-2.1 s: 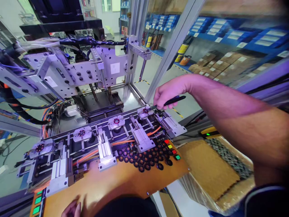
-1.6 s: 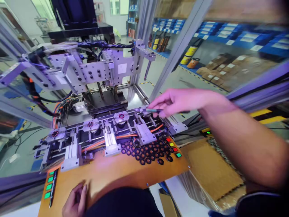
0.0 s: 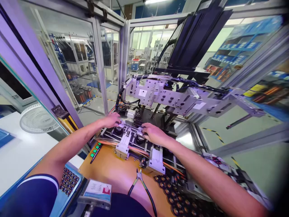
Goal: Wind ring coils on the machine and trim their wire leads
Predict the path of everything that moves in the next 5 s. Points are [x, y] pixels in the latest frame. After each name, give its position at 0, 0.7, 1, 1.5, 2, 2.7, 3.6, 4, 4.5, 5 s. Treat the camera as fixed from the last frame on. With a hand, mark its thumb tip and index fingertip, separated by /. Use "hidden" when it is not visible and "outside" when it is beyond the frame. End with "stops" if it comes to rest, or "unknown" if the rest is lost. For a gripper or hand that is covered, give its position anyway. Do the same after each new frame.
copper-wound ring coil: [118, 122] [107, 150] [111, 169] stops
copper-wound ring coil: [141, 130] [135, 173] [116, 172] stops
copper-wound ring coil: [174, 144] [174, 144] [174, 144] [174, 144] [176, 146] [108, 173] stops
copper-wound ring coil: [216, 160] [216, 160] [216, 160] [216, 160] [171, 168] [117, 179] stops
bare black ring core: hidden hidden hidden hidden hidden hidden outside [138, 186] [121, 120] [121, 123]
left hand: [118, 126]/[119, 123] [109, 152]/[110, 153] [112, 172]/[113, 172] [173, 150]/[173, 145] [177, 152]/[177, 147] [106, 178]/[107, 177] outside/[171, 216] [139, 198]/[140, 179] [106, 167]/[105, 161] [107, 167]/[106, 161]
right hand: [143, 136]/[142, 133] [137, 172]/[133, 173] [120, 178]/[116, 179] [224, 170]/[218, 160] unknown

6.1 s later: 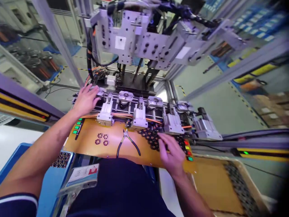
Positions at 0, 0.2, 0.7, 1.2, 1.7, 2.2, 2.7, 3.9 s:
bare black ring core: hidden [155, 147] [143, 152] [133, 98] [126, 92] [126, 91] [127, 94] [127, 94]
left hand: [99, 98]/[100, 89] [101, 99]/[98, 86] [143, 157]/[145, 147] [119, 141]/[118, 128] [108, 138]/[109, 131] [108, 138]/[109, 133] [120, 110]/[124, 103] [145, 153]/[146, 142]
right hand: [158, 141]/[156, 134] [156, 150]/[154, 146] [146, 156]/[145, 155] [132, 104]/[129, 106] [128, 94]/[126, 97] [129, 93]/[127, 97] [140, 94]/[130, 91] [146, 154]/[145, 152]

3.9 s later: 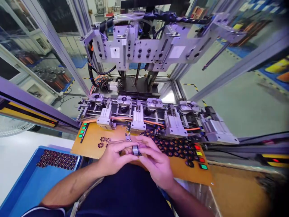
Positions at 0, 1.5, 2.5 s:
bare black ring core: [135, 150] [154, 101] hidden
left hand: [138, 156]/[140, 144] [113, 148]/[114, 141] [156, 118]/[159, 103]
right hand: [139, 156]/[136, 153] [164, 106]/[153, 103] [168, 160]/[165, 155]

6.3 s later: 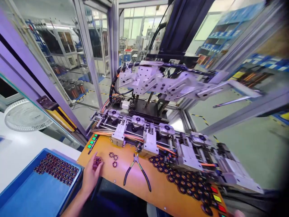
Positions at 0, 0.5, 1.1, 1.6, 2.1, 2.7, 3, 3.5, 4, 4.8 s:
copper-wound ring coil: [97, 162] [94, 162] outside outside outside outside outside outside outside outside
left hand: [101, 162]/[98, 152] [95, 165]/[85, 154] outside outside outside outside outside outside outside outside

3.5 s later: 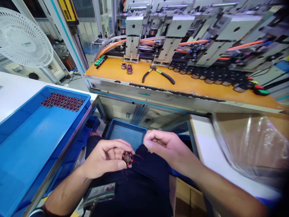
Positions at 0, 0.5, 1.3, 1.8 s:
copper-wound ring coil: [128, 158] [132, 160] [131, 162] [130, 165]
left hand: [127, 167]/[132, 151] [130, 169]/[134, 151] [132, 177]/[134, 152] [129, 184]/[134, 161]
right hand: [141, 142]/[142, 146] [135, 146]/[141, 155] [139, 158]/[142, 170] [146, 168]/[141, 158]

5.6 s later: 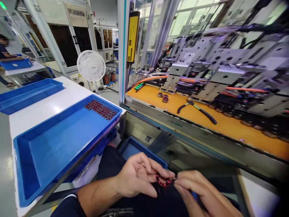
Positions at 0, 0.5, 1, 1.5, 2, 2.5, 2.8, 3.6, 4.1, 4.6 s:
cutting pliers with black and yellow handles: [194, 108] [194, 108] [194, 108] [194, 108] [194, 108] [194, 108] [194, 108] [194, 108] [197, 110] [174, 188]
copper-wound ring coil: [164, 180] [166, 175] [164, 172] [167, 175] [171, 174] [170, 174] [170, 176] [161, 171] [148, 154] [150, 154]
left hand: [160, 203]/[153, 171] [168, 188]/[162, 173] [164, 181]/[164, 170] [167, 185]/[166, 171] [163, 177]/[163, 162] [167, 185]/[178, 170] [170, 186]/[177, 173] [158, 178]/[169, 177] [147, 161]/[152, 157] [148, 162]/[154, 158]
right hand: [178, 184]/[174, 186] [183, 183]/[180, 186] [175, 181]/[176, 191] [171, 183]/[160, 176] [172, 177]/[176, 176] [178, 188]/[181, 184] [183, 185]/[184, 190] [184, 148]/[186, 152] [187, 115]/[198, 113] [174, 208]/[169, 179]

